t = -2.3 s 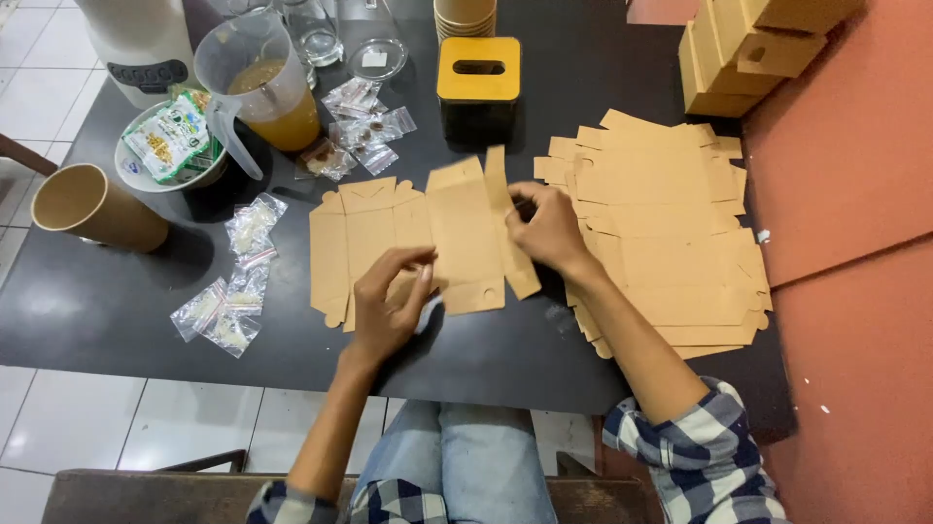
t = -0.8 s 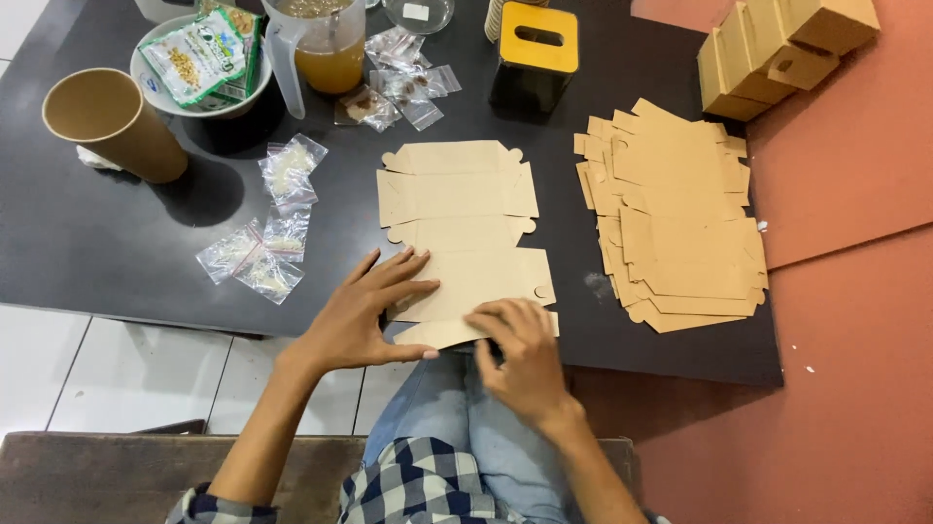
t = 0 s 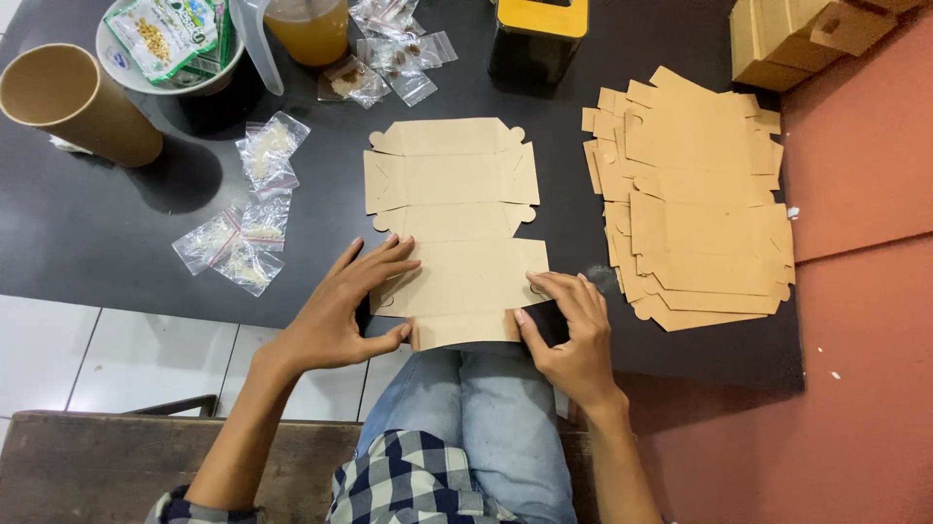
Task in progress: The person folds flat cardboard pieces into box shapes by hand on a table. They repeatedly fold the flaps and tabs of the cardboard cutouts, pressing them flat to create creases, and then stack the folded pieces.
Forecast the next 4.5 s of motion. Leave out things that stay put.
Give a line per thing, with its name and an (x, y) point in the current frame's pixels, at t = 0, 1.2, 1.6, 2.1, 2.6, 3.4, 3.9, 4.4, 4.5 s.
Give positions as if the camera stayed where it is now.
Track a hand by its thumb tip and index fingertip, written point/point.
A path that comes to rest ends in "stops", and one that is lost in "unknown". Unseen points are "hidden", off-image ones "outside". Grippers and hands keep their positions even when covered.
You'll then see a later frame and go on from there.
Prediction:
left hand: (407, 333)/(423, 267) (504, 393)/(499, 320) (504, 390)/(498, 316) (503, 384)/(491, 313) (496, 384)/(493, 313) (491, 385)/(491, 314) stops
right hand: (519, 313)/(525, 281) (507, 333)/(509, 300) (502, 325)/(511, 287) (504, 308)/(513, 285) (499, 336)/(508, 286) (507, 300)/(514, 286) (501, 329)/(511, 284) (500, 324)/(510, 286) (502, 312)/(511, 287)

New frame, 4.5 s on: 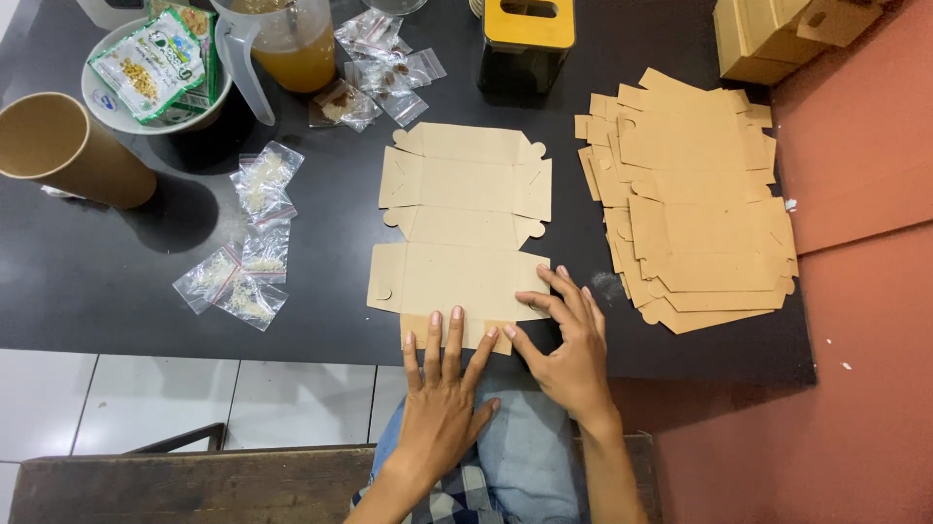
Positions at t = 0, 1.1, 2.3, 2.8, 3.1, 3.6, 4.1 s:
left hand: (499, 400)/(495, 329) (498, 402)/(496, 330) (401, 336)/(412, 264) (404, 325)/(410, 259) (404, 347)/(409, 263) (408, 328)/(408, 256) (409, 340)/(416, 272)
right hand: (508, 326)/(515, 301) (509, 339)/(513, 301) (478, 336)/(423, 323) stops

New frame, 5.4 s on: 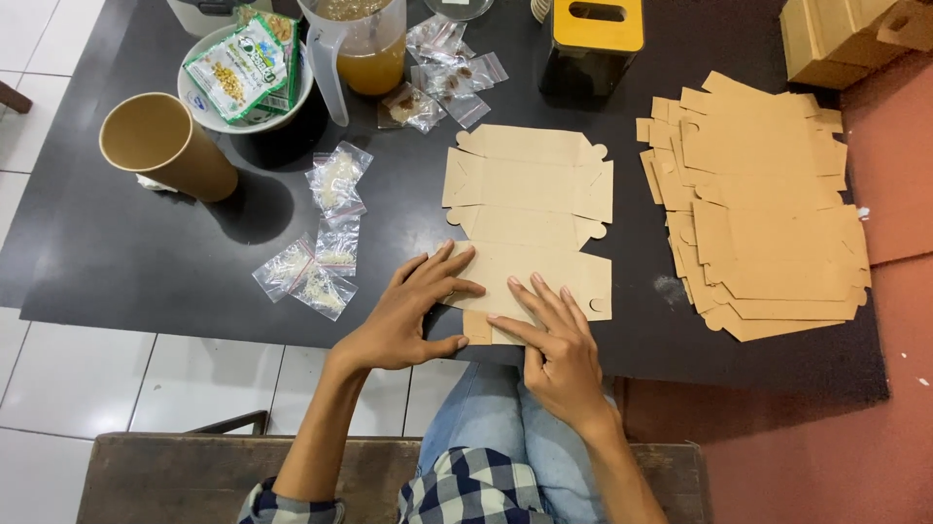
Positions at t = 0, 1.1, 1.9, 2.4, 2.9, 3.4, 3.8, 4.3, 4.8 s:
left hand: (467, 347)/(484, 296) (466, 342)/(478, 324) (478, 300)/(466, 300) (468, 295)/(455, 292) (578, 357)/(555, 291) (578, 342)/(568, 299) (579, 344)/(569, 300) (572, 332)/(569, 298) (573, 331)/(571, 294)
right hand: (537, 334)/(485, 319) (594, 340)/(567, 299) (600, 298)/(617, 302) (571, 314)/(585, 309) (576, 316)/(570, 300) (583, 305)/(588, 275) (573, 288)/(586, 247) (580, 299)/(589, 242) (583, 307)/(590, 242)

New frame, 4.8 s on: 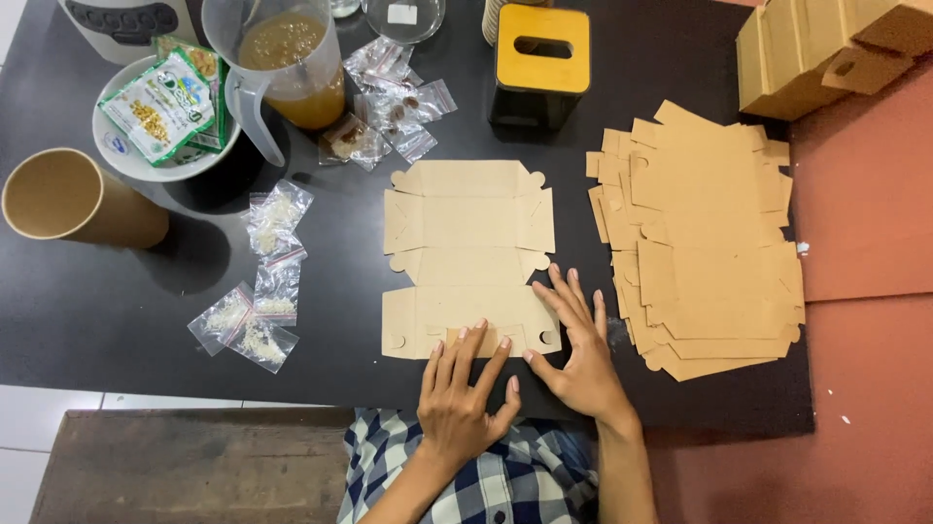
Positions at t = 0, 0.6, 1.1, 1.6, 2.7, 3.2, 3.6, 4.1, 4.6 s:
left hand: (512, 375)/(510, 340) (510, 377)/(508, 338) (510, 377)/(507, 339) (510, 379)/(507, 339) (436, 371)/(429, 361) (412, 349)/(414, 324) (426, 359)/(422, 317) (418, 341)/(416, 308) (424, 359)/(420, 299)
right hand: (523, 350)/(531, 285) (519, 335)/(527, 288) (521, 346)/(524, 293) (519, 338)/(519, 296) (497, 342)/(447, 341) (492, 340)/(445, 347) (484, 349)/(435, 354) (493, 360)/(435, 351) (493, 358)/(437, 350)

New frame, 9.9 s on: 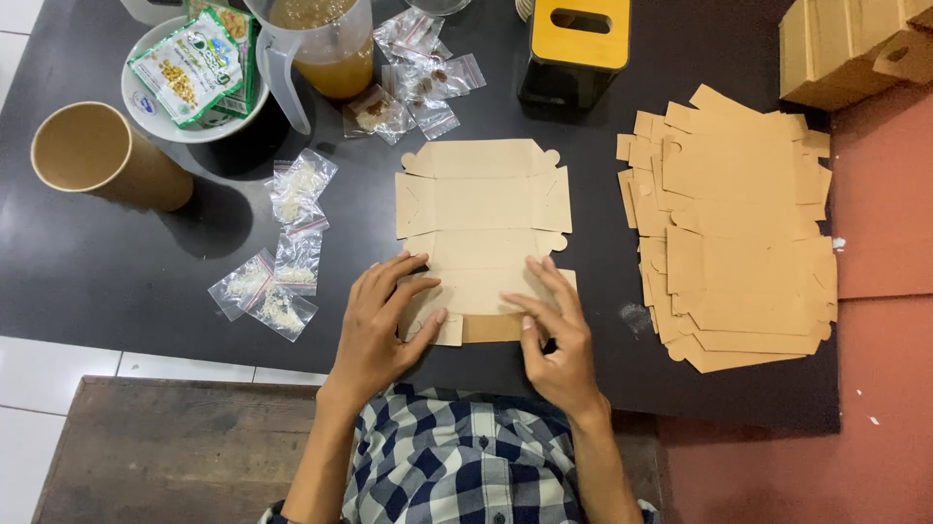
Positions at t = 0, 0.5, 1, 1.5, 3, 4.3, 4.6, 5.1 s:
left hand: (443, 312)/(439, 285) (449, 353)/(455, 300) (425, 345)/(455, 288) (451, 352)/(462, 291) (465, 367)/(467, 325) (547, 384)/(514, 290) (544, 367)/(516, 288) (539, 355)/(514, 287)
right hand: (531, 321)/(500, 296) (566, 323)/(568, 271) (563, 323)/(554, 306) (536, 349)/(544, 304) (589, 317)/(581, 298) (515, 335)/(523, 220) (517, 317)/(522, 217) (522, 283)/(523, 220)

